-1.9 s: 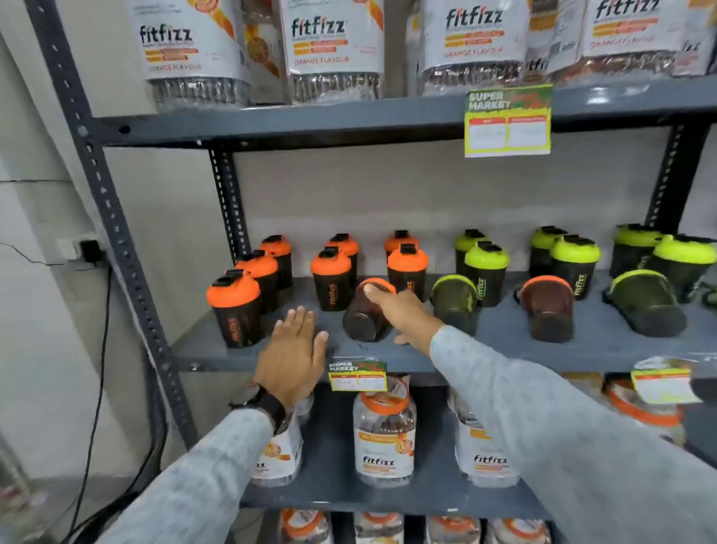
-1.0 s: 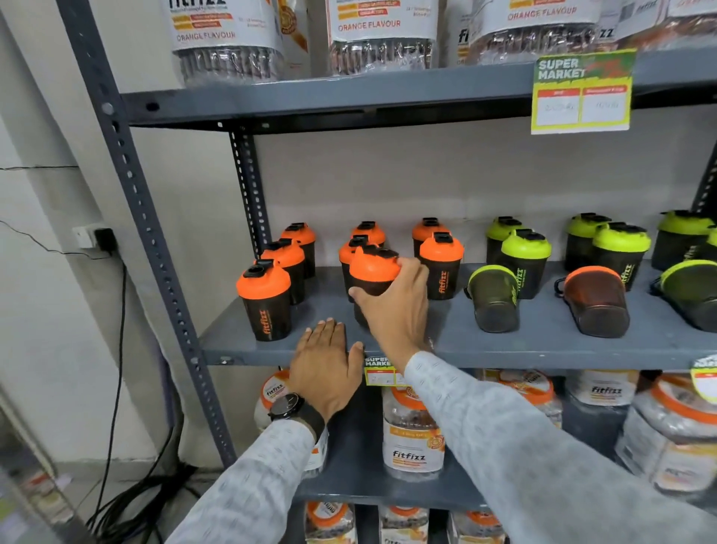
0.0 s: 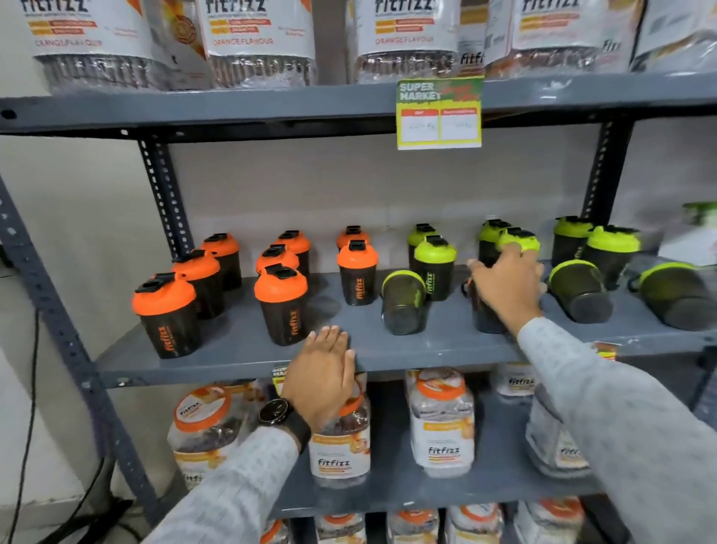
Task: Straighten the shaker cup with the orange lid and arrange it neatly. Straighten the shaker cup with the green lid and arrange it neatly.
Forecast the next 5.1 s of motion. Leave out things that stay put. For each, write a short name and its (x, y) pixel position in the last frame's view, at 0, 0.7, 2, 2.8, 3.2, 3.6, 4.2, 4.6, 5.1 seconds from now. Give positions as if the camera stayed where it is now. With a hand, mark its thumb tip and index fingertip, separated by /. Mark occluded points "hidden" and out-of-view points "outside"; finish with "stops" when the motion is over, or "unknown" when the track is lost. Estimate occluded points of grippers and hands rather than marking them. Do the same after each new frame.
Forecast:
black shaker cup with orange lid: (488, 303) (480, 271) (351, 298) stops
black shaker cup with green lid: (403, 302) (403, 302) (402, 303) (441, 278) (441, 289) stops
black shaker cup with green lid: (579, 292) (579, 292) (579, 292) (579, 292) (579, 292) (579, 292) (574, 293) (576, 273) (577, 284)
left hand: (350, 351)/(343, 336) (351, 352)/(333, 339) (342, 359)/(326, 344) (342, 359)/(325, 345) (342, 359)/(327, 342) (429, 358)/(418, 323) (533, 331)/(497, 320) stops
right hand: (472, 263)/(504, 257) (470, 249)/(498, 240) (394, 268)/(430, 277) (416, 278)/(467, 259) (412, 299)/(463, 278) (482, 277)/(528, 251) (573, 263)/(578, 281) (572, 259)/(603, 248) (573, 286)/(608, 254)

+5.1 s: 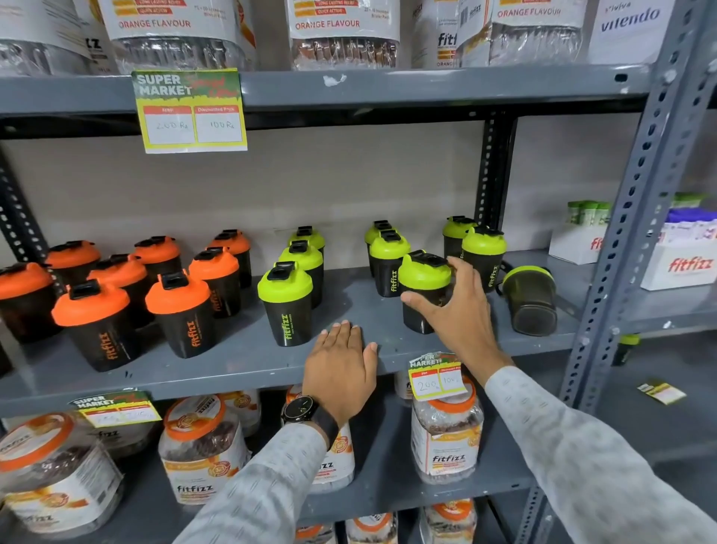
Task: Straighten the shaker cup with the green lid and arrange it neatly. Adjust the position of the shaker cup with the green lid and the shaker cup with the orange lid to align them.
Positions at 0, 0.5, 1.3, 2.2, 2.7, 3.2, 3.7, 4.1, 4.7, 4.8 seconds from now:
black shaker cup with green lid: (530, 299) (528, 302) (509, 283) (504, 281) (509, 282) (510, 283) (508, 282) (508, 282) (516, 284) (515, 283)
left hand: (370, 345)/(354, 329) (371, 344)/(353, 330) (371, 344)/(354, 329) (476, 302)/(407, 288) (440, 313)/(405, 283) (437, 315)/(404, 283) (433, 316)/(403, 284) (432, 316)/(401, 284) (412, 323)/(358, 298) (375, 327)/(336, 307)
right hand: (407, 296)/(448, 261) (507, 278)/(538, 277) (481, 284)/(534, 260) (497, 307)/(538, 265) (499, 306)/(544, 281) (501, 308)/(546, 278) (501, 307)/(546, 277) (501, 308)/(546, 276) (518, 314)/(559, 285) (509, 317)/(540, 287)

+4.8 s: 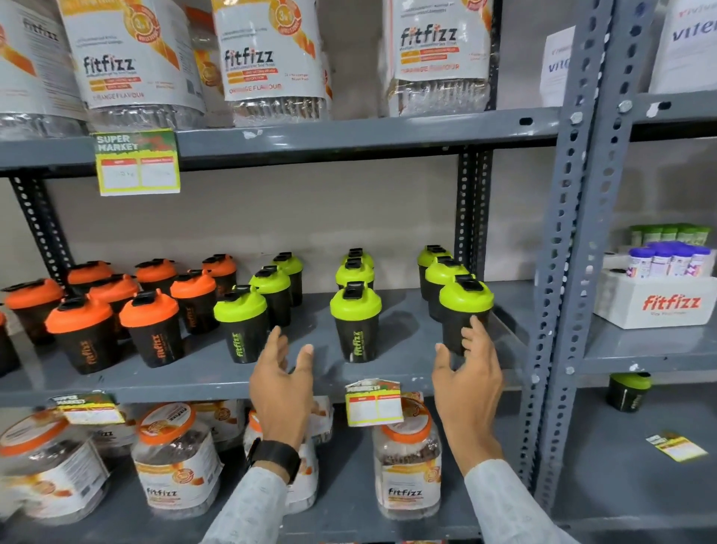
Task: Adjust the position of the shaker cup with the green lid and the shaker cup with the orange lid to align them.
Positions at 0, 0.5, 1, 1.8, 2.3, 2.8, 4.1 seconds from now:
black shaker cup with orange lid: (85, 333) (85, 333) (85, 333) (85, 333) (85, 333) (85, 333) (65, 333)
black shaker cup with orange lid: (5, 342) (5, 342) (5, 342) (5, 342) (5, 342) (5, 342) (29, 336)
left hand: (308, 350)/(276, 329) (146, 352)/(98, 337) (165, 343)/(130, 330) (166, 352)/(147, 328) (165, 351)/(145, 327) (43, 370)/(30, 356) outside
right hand: (441, 348)/(474, 320) (227, 356)/(273, 319) (218, 347)/(262, 320) (231, 352)/(270, 319) (234, 351)/(276, 317) (193, 367)/(205, 343) (29, 357)/(81, 329)

